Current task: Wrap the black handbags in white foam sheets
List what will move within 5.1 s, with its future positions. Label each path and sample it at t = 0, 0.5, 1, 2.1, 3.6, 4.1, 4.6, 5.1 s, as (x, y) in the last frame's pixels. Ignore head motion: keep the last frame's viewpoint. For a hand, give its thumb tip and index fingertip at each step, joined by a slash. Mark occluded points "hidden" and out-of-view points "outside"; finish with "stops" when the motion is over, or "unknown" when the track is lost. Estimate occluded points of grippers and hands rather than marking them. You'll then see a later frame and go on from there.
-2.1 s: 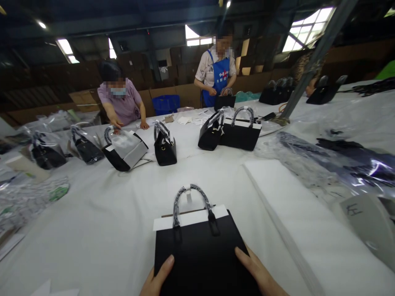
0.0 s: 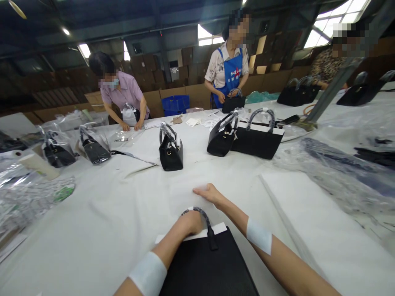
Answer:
white foam sheet: hidden (198, 210) (199, 210) (199, 232) (168, 247) (177, 253) (184, 267) outside

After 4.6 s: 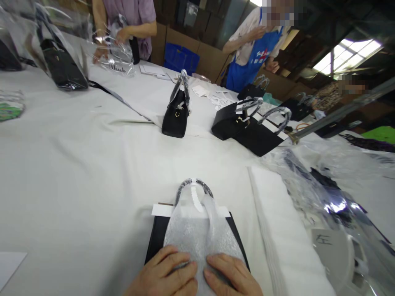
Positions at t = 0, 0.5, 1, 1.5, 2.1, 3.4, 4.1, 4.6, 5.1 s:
white foam sheet: (199, 237) (199, 258) (202, 257) (205, 280) (214, 282) outside outside outside outside
left hand: (190, 281)/(195, 280) outside/(220, 284) outside/(204, 295) outside outside outside/(238, 284) outside outside outside
right hand: outside/(205, 273) outside/(212, 287) outside outside outside outside outside outside (221, 281)/(231, 280)

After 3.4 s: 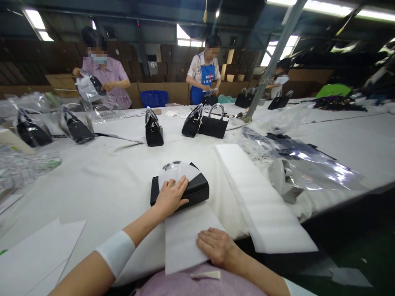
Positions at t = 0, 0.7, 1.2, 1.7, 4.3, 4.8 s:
white foam sheet: (188, 226) (184, 188) (180, 187) (182, 190) hidden (188, 189)
piece of clear tape: hidden hidden hidden hidden (301, 201) (251, 187)
left hand: (188, 198)/(191, 179) (187, 190)/(188, 193) (180, 201)/(190, 191) (173, 192)/(170, 189) unknown
right hand: (199, 239)/(197, 244) (193, 194)/(195, 194) (188, 193)/(192, 196) (186, 184)/(192, 184) (301, 200)/(299, 206) unknown

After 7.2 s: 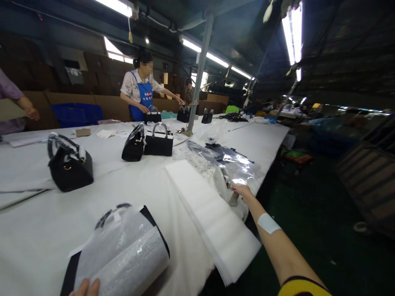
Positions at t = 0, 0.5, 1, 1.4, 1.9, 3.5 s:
piece of clear tape: hidden (236, 198) (222, 201) (123, 269) (72, 293) hidden
right hand: (234, 179)/(236, 180) (238, 194)/(238, 198) (221, 203)/(220, 206) (128, 281)/(129, 283) (79, 283)/(76, 289) (74, 250)/(66, 239)

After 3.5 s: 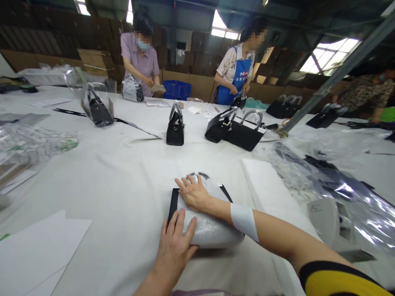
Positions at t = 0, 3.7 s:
left hand: (191, 239)/(194, 217) outside

